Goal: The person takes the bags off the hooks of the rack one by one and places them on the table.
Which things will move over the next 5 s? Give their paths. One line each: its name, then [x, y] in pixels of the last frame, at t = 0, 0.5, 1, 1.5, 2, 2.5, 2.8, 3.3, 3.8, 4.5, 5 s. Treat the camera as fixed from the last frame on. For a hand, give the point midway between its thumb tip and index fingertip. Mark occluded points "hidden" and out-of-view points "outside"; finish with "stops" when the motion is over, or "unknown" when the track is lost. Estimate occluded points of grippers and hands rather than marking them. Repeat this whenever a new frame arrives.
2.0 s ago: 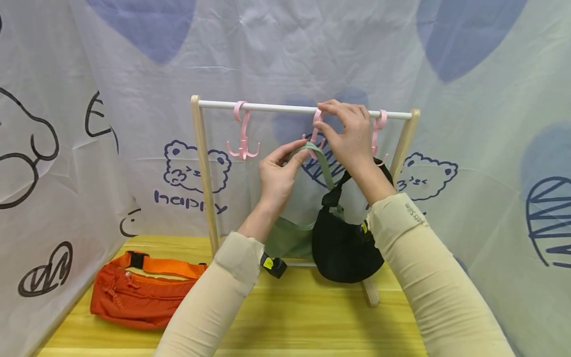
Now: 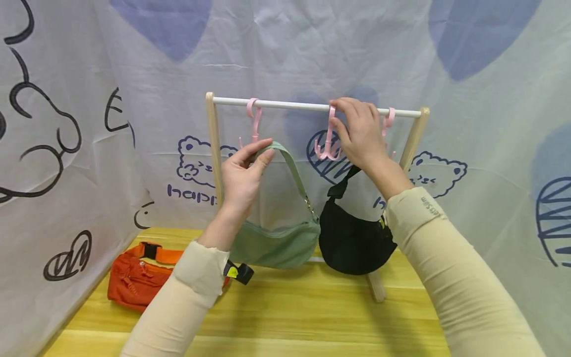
green shoulder bag: [275, 247] [280, 264] [281, 256] [281, 265] [284, 265] [288, 266] [288, 267] [286, 266] [287, 269] [291, 274] [293, 274]
left hand: [271, 147] [272, 152] [273, 154] [272, 157] [274, 159] [275, 161] [274, 160] [269, 158] [263, 163] [256, 170] [255, 181]
right hand: [327, 113] [330, 112] [339, 129] [340, 166] [337, 198] [329, 227] [321, 238] [324, 238] [328, 238] [334, 233] [338, 232]

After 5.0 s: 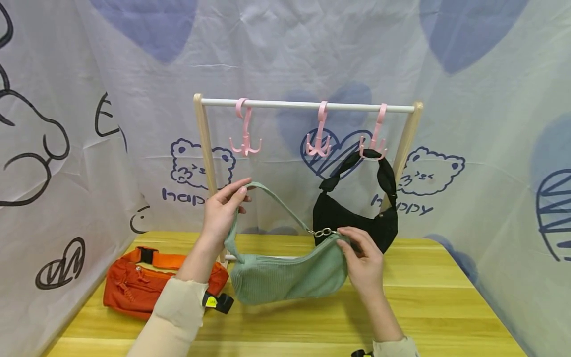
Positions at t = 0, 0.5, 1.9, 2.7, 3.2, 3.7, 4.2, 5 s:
green shoulder bag: [289, 278] [291, 275] [297, 270] [294, 275] [292, 276] [289, 283] [287, 288] [284, 296]
left hand: [248, 183] [252, 201] [249, 226] [256, 242] [253, 243] [250, 241] [248, 241] [249, 251]
right hand: [334, 234] [338, 233] [342, 232] [337, 233] [334, 233] [331, 235] [324, 240] [318, 253]

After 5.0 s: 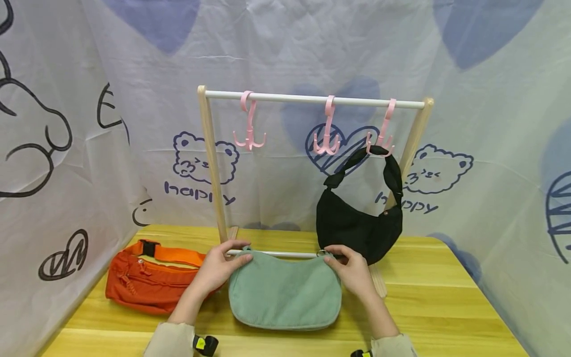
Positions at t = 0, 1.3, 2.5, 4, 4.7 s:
green shoulder bag: [285, 293] [284, 295] [286, 294] [298, 289] [298, 289]
left hand: [251, 246] [248, 252] [251, 259] [263, 244] [290, 224]
right hand: [321, 250] [320, 258] [320, 258] [344, 226] [379, 200]

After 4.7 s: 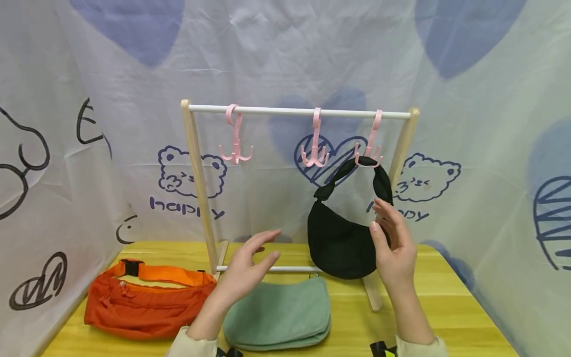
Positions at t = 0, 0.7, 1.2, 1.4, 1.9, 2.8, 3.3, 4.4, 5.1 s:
left hand: [280, 238] [326, 200] [348, 179] [350, 173] [352, 164] [352, 166] [351, 162] [355, 150] [360, 144]
right hand: [369, 211] [382, 161] [377, 129] [373, 123] stops

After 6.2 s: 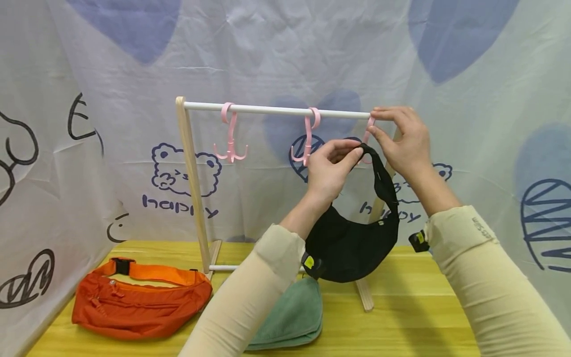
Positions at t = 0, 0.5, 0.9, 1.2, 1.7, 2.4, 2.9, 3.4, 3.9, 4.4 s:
black crescent bag: [352, 246] [352, 254] [346, 255] [341, 260] [332, 261] [321, 265] [312, 265] [307, 263] [303, 267] [302, 269]
left hand: [354, 149] [351, 150] [344, 149] [339, 152] [323, 154] [310, 158] [302, 159] [294, 158] [283, 160] [276, 168]
right hand: [364, 123] [365, 122] [365, 122] [367, 127] [371, 146] [364, 182] [350, 207] [337, 224] [334, 229] [338, 231]

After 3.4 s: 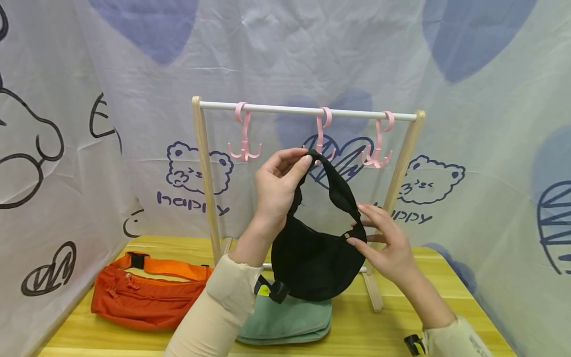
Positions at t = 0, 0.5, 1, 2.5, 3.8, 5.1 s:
black crescent bag: [318, 261] [313, 265] [313, 266] [310, 272] [310, 278] [311, 278]
left hand: [306, 157] [295, 159] [288, 167] [274, 219] [251, 225] [255, 229]
right hand: [348, 223] [345, 228] [349, 230] [354, 230] [351, 235] [357, 232]

